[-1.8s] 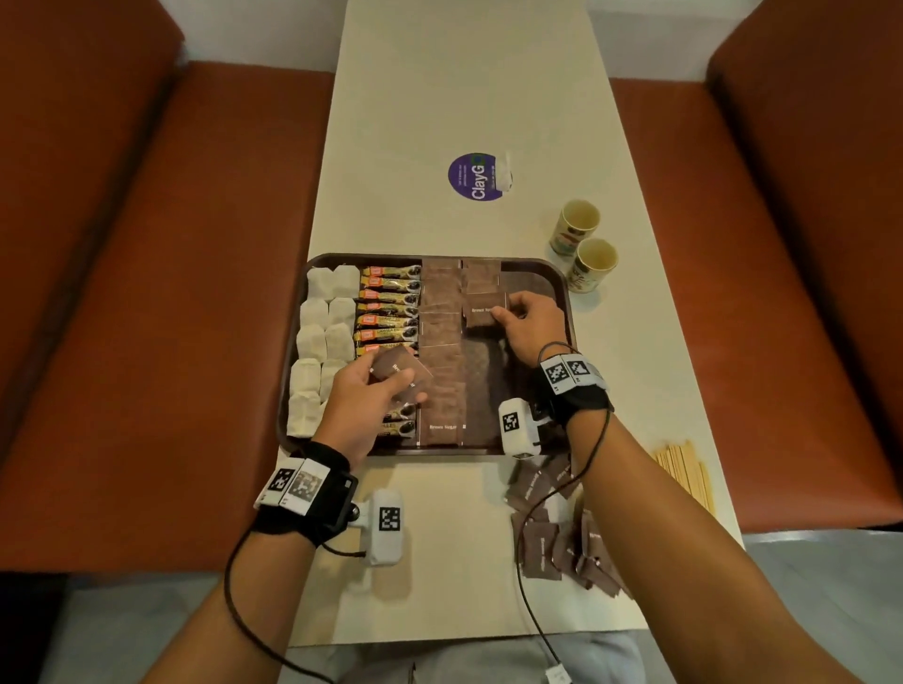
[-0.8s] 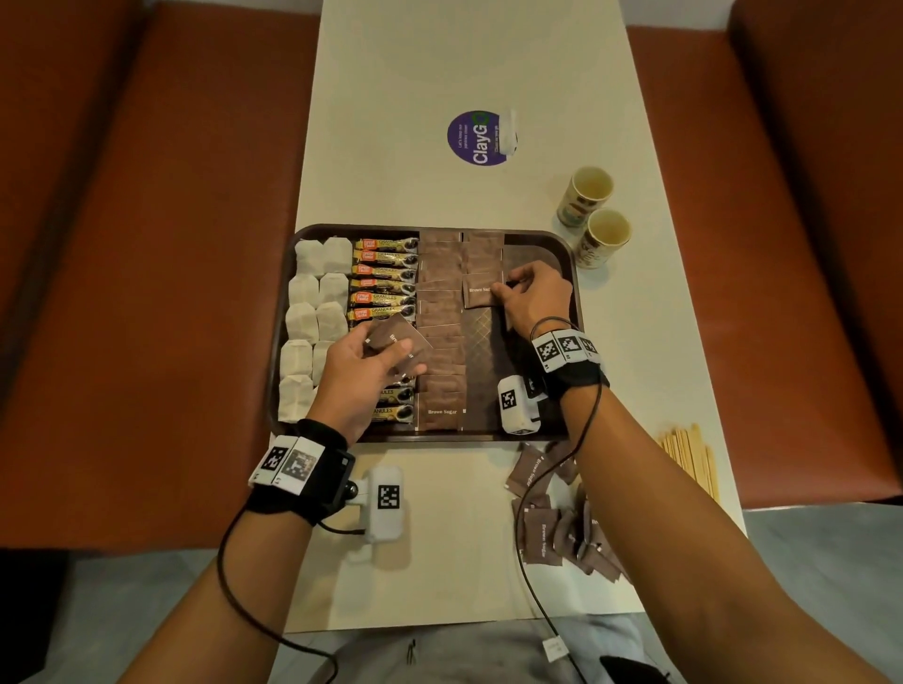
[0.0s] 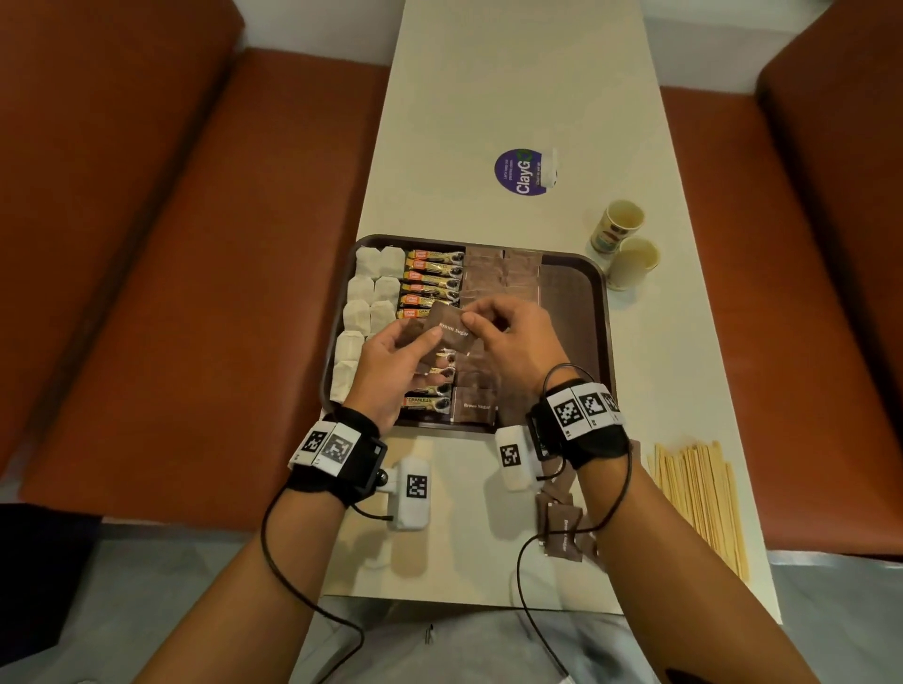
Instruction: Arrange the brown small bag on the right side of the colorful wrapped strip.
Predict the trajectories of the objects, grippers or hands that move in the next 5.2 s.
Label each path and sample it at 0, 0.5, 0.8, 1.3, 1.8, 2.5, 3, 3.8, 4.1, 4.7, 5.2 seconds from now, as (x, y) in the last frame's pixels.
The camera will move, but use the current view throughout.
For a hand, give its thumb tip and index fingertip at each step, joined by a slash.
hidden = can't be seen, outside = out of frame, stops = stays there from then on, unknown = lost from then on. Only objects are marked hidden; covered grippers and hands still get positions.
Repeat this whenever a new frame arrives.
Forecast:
brown sugar packet: (451, 327) (453, 317) (506, 318) (529, 315) (520, 315) (520, 311) (520, 312) (520, 312) (520, 312) hidden hidden
brown sugar packet: (415, 334) (411, 335) (422, 340) (429, 339) (428, 339) (435, 340) (445, 351) (431, 350) (476, 333) (526, 323) (518, 324)
left hand: (439, 330)/(438, 325) (434, 333)/(435, 327) (433, 344)/(437, 336) (434, 348)/(440, 338) (434, 348)/(441, 336) (439, 348)/(439, 335) (437, 347)/(442, 336) (414, 347)/(415, 339) (419, 340)/(421, 338) (429, 340)/(431, 338) (430, 342)/(434, 340)
right hand: (469, 315)/(465, 317) (465, 317)/(470, 315) (512, 316)/(515, 318) (535, 310)/(538, 312) (528, 313)/(542, 309) (537, 304)/(547, 307) (458, 340)/(458, 336) (442, 348)/(446, 347) (483, 335)/(486, 336) (536, 320)/(539, 322) (530, 319)/(541, 322)

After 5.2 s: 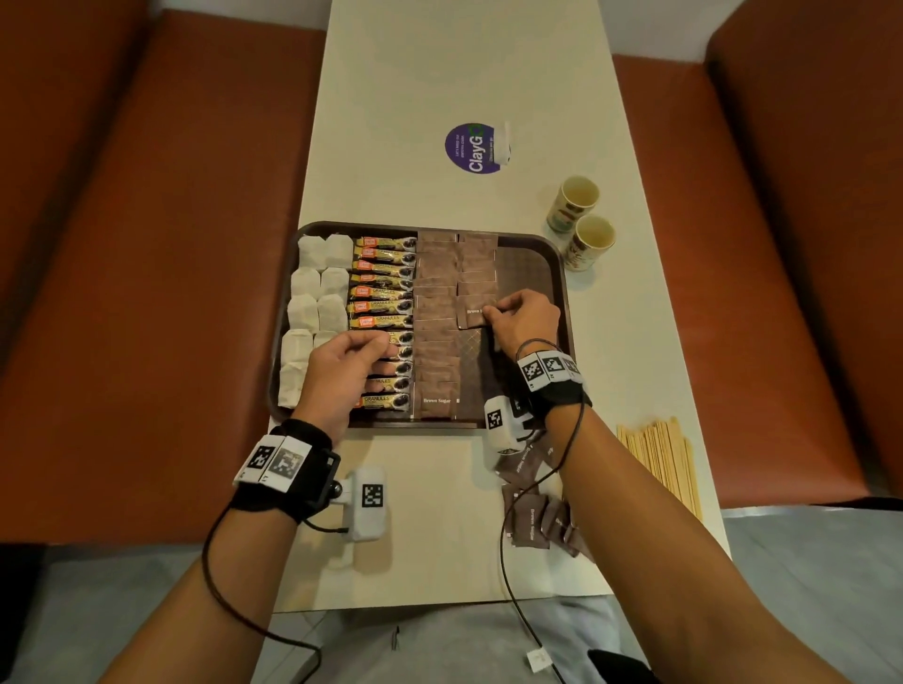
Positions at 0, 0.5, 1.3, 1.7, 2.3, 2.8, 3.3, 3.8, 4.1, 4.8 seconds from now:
brown sugar packet: hidden hidden hidden hidden hidden (516, 510) (479, 472) (436, 398) (420, 365) (454, 331)
brown sugar packet: hidden hidden hidden (521, 510) (514, 481) (462, 471) (446, 471) (407, 436) (391, 401) (397, 360)
brown sugar packet: hidden hidden (523, 462) (508, 460) (494, 461) (439, 456) (422, 453) (380, 416) (370, 374) (374, 342)
left hand: (382, 338)/(386, 336) (445, 385)/(450, 382) (519, 468)/(502, 464) (497, 467)/(492, 470) (501, 488)/(507, 472) (453, 483)/(459, 459) (441, 466)/(449, 451) (414, 425)/(417, 408) (405, 382)/(407, 361) (396, 355)/(400, 336)
right hand: (488, 306)/(499, 309) (520, 385)/(518, 380) (522, 530)/(525, 486) (526, 522)/(526, 497) (519, 465)/(522, 461) (514, 521)/(517, 481) (482, 478)/(481, 468) (431, 413)/(442, 379) (437, 367)/(442, 369) (465, 332)/(471, 340)

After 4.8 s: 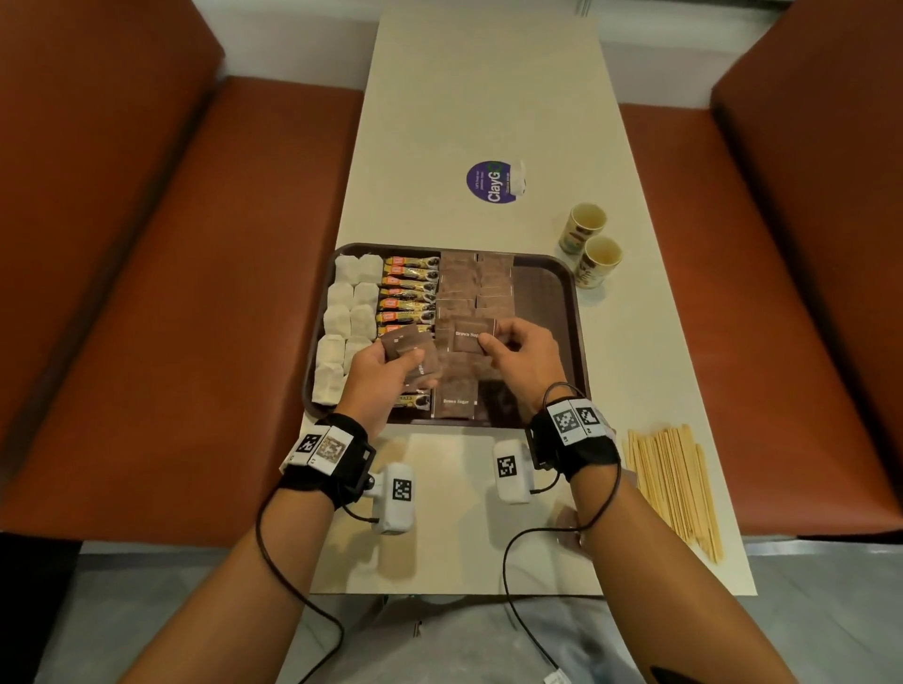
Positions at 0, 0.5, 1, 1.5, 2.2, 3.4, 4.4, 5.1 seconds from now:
brown sugar packet: (473, 334) (503, 335) (495, 335) (496, 336) hidden hidden hidden hidden
brown sugar packet: (420, 360) (424, 354) (426, 353) (429, 353) (428, 346) (491, 338) (497, 345) hidden
left hand: (420, 355)/(423, 339) (425, 351)/(428, 338) (422, 348)/(428, 334) (426, 348)/(428, 334) (418, 335)/(418, 329) (412, 345)/(415, 332) (419, 348)/(418, 329) (405, 332)/(400, 323)
right hand: (482, 335)/(488, 342) (511, 332)/(515, 335) (501, 334)/(513, 335) (506, 329)/(519, 327) (443, 325)/(439, 323) (500, 336)/(501, 339) (508, 338)/(516, 338) (425, 331)/(430, 329)

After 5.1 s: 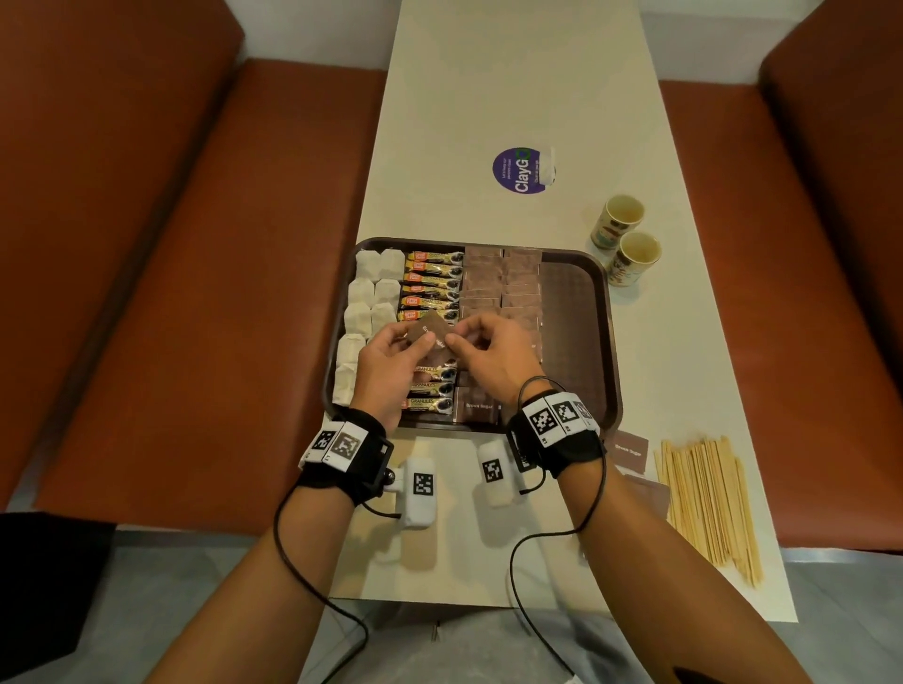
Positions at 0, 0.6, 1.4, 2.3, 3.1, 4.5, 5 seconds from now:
brown sugar packet: (430, 330) (450, 337) (524, 357) stops
brown sugar packet: hidden hidden hidden hidden hidden (579, 514) (547, 492)
left hand: (428, 335)/(423, 325) (437, 342)/(437, 342) (441, 346)/(444, 345) (473, 363)/(476, 364) (612, 540)/(594, 519) (580, 517)/(577, 498) (535, 506)/(556, 457)
right hand: (448, 334)/(454, 332) (463, 332)/(464, 327) (532, 352)/(538, 351) (553, 369)/(552, 368) (657, 559)/(653, 524) (612, 498)/(612, 498) (611, 532)/(614, 514)

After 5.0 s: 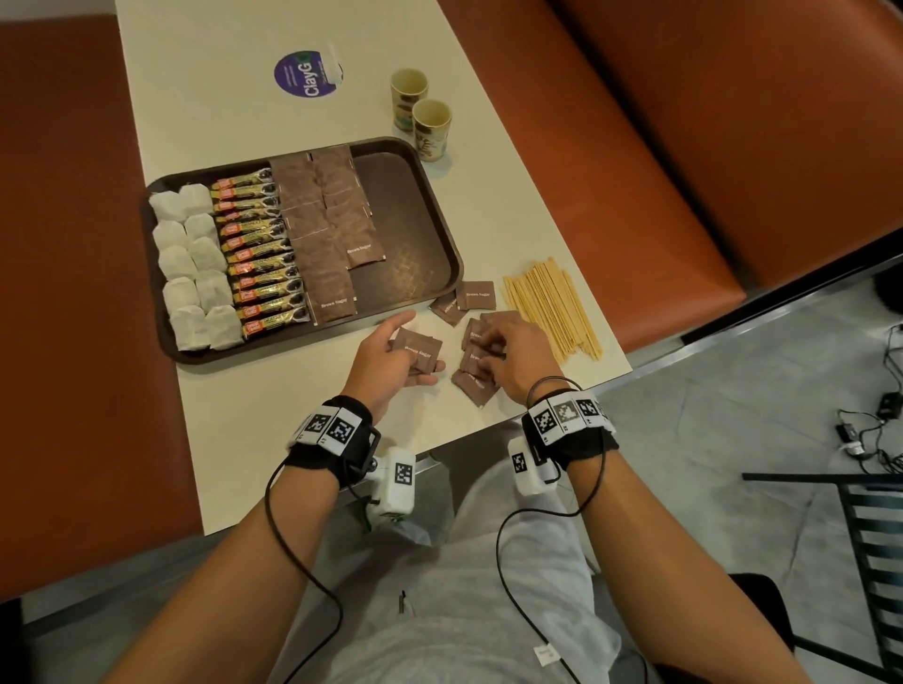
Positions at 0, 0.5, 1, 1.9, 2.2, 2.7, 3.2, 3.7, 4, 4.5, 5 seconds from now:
brown sugar packet: hidden hidden (466, 345) (329, 274) (325, 254) (368, 264) (367, 261) (363, 258) (363, 257) hidden hidden
brown sugar packet: (480, 336) (446, 345) (412, 348) hidden hidden (283, 282) (283, 278) (283, 276) (286, 273) (305, 264) (327, 263)
brown sugar packet: (418, 350) hidden hidden hidden hidden hidden hidden hidden hidden hidden (301, 294)
left hand: (411, 365)/(416, 318) (443, 346)/(444, 345) (400, 346)/(419, 325) (321, 292)/(330, 290) (308, 287)/(316, 278) (296, 282)/(282, 262) (294, 280)/(284, 265) (290, 278)/(280, 266) (295, 274)/(285, 266) (304, 266)/(298, 264) (298, 281)/(300, 272)
right hand: (482, 362)/(480, 346) (478, 323)/(469, 316) (464, 349)/(475, 331) (339, 275)/(347, 268) (334, 255)/(343, 260) (373, 256)/(382, 257) (373, 255)/(383, 253) (371, 250)/(382, 253) (370, 242)/(386, 241) (322, 246)/(322, 246) (340, 253)/(345, 254)

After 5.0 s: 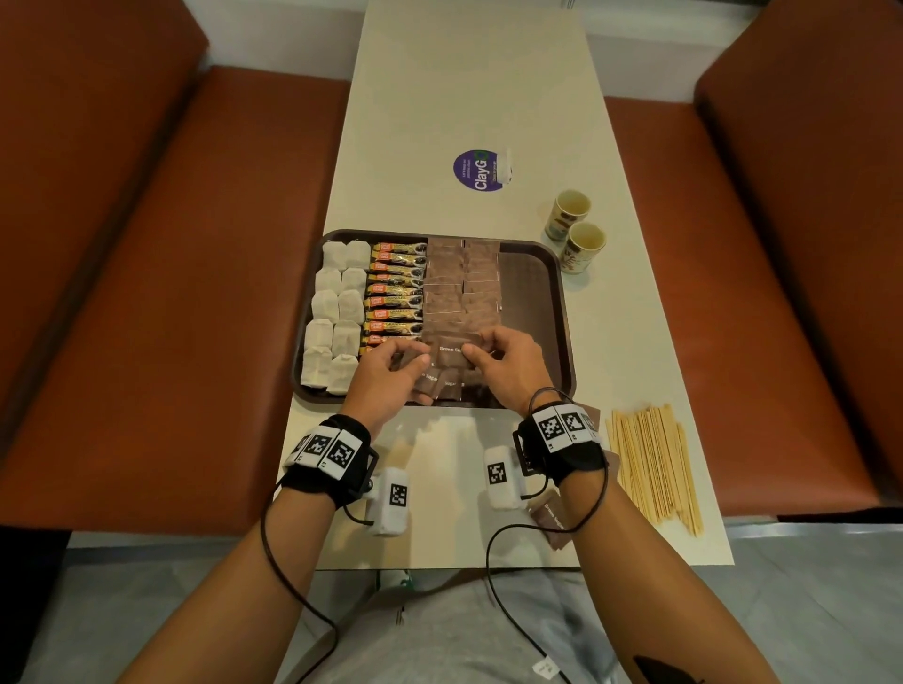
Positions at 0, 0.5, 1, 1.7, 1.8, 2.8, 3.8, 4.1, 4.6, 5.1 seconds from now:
brown sugar packet: (454, 351) (487, 356) (483, 361) hidden hidden hidden hidden hidden hidden hidden
brown sugar packet: (422, 372) (429, 374) (429, 369) (430, 358) (426, 356) (484, 375) (480, 369) hidden hidden hidden
brown sugar packet: hidden hidden hidden hidden hidden (408, 379) (417, 376) (422, 374) (460, 368) (486, 385)
left hand: (424, 360)/(428, 352) (422, 366)/(426, 351) (421, 362)/(425, 349) (425, 356)/(420, 345) (420, 354)/(416, 347) (408, 382)/(413, 365) (408, 365)/(411, 359) (406, 362)/(410, 360) (390, 364)/(399, 364) (405, 367)/(411, 366)
right hand: (469, 346)/(473, 348) (498, 350)/(502, 354) (492, 354)/(503, 356) (441, 352)/(444, 350) (441, 350)/(442, 346) (495, 370)/(496, 377) (482, 361)/(484, 358) (432, 367)/(438, 365) (472, 364)/(474, 365) (499, 376)/(503, 378)

